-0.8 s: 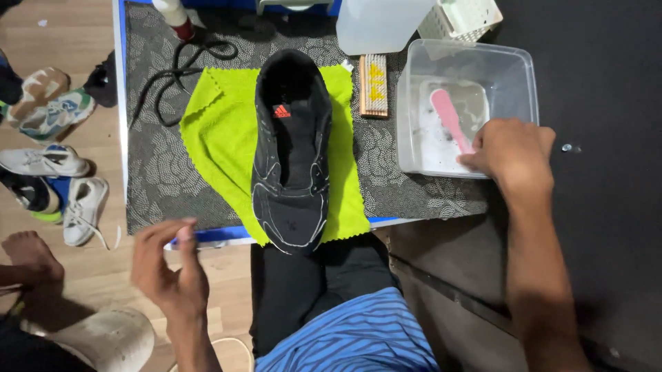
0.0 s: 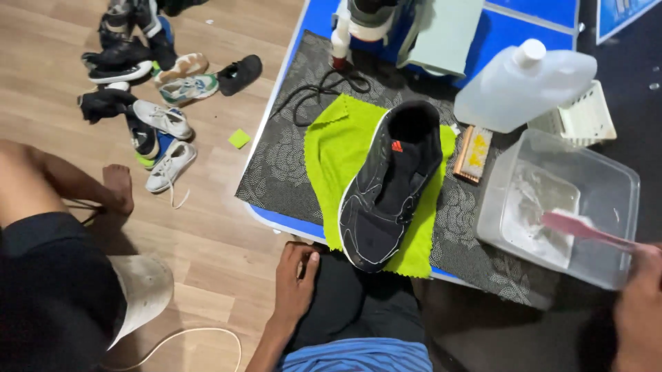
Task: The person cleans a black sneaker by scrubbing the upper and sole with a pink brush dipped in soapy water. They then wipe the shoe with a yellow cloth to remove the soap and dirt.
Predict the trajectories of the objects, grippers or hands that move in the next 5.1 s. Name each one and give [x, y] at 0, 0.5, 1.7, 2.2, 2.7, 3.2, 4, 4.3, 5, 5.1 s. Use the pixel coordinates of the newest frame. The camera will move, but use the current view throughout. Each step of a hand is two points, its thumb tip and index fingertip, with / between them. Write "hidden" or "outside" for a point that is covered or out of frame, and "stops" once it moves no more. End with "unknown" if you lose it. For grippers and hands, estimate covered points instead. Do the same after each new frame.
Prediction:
black sneaker with white sole: [390, 186] [390, 186] [390, 186] [383, 195] [360, 165] [359, 157] [382, 155] stops
pink scrubbing brush: [588, 231] hidden [575, 272] [569, 271] [568, 267] [569, 259] [595, 270] [573, 264] [581, 266] [595, 269]
left hand: [314, 256]/[318, 253] [287, 265]/[297, 266] [368, 135]/[387, 130] [361, 175]/[356, 165] [318, 143]/[312, 140] [331, 196]/[310, 122] [359, 187]/[334, 135] [356, 187]/[333, 137] stops

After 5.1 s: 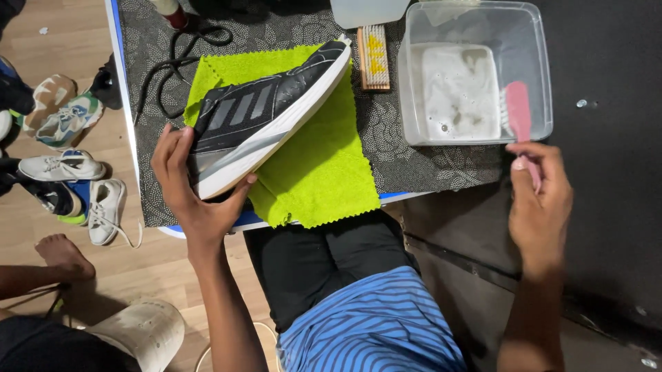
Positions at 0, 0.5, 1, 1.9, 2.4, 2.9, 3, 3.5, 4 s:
black sneaker with white sole: [265, 116] [272, 130] [290, 134] [296, 123] stops
pink scrubbing brush: [522, 131] [504, 147] [501, 132] [313, 146] [310, 158] [314, 159] [318, 153] [316, 150] [307, 155]
left hand: [251, 171]/[191, 131] [261, 190]/[194, 145] [285, 207]/[241, 162] [284, 196]/[242, 161] [286, 190]/[243, 161] stops
right hand: [520, 162]/[516, 152] [503, 168]/[513, 152] [495, 169]/[500, 146] [323, 163]/[324, 147] [327, 172]/[320, 161] [328, 174]/[326, 152] [333, 168]/[334, 147] [328, 169]/[327, 149] [327, 166]/[323, 141]

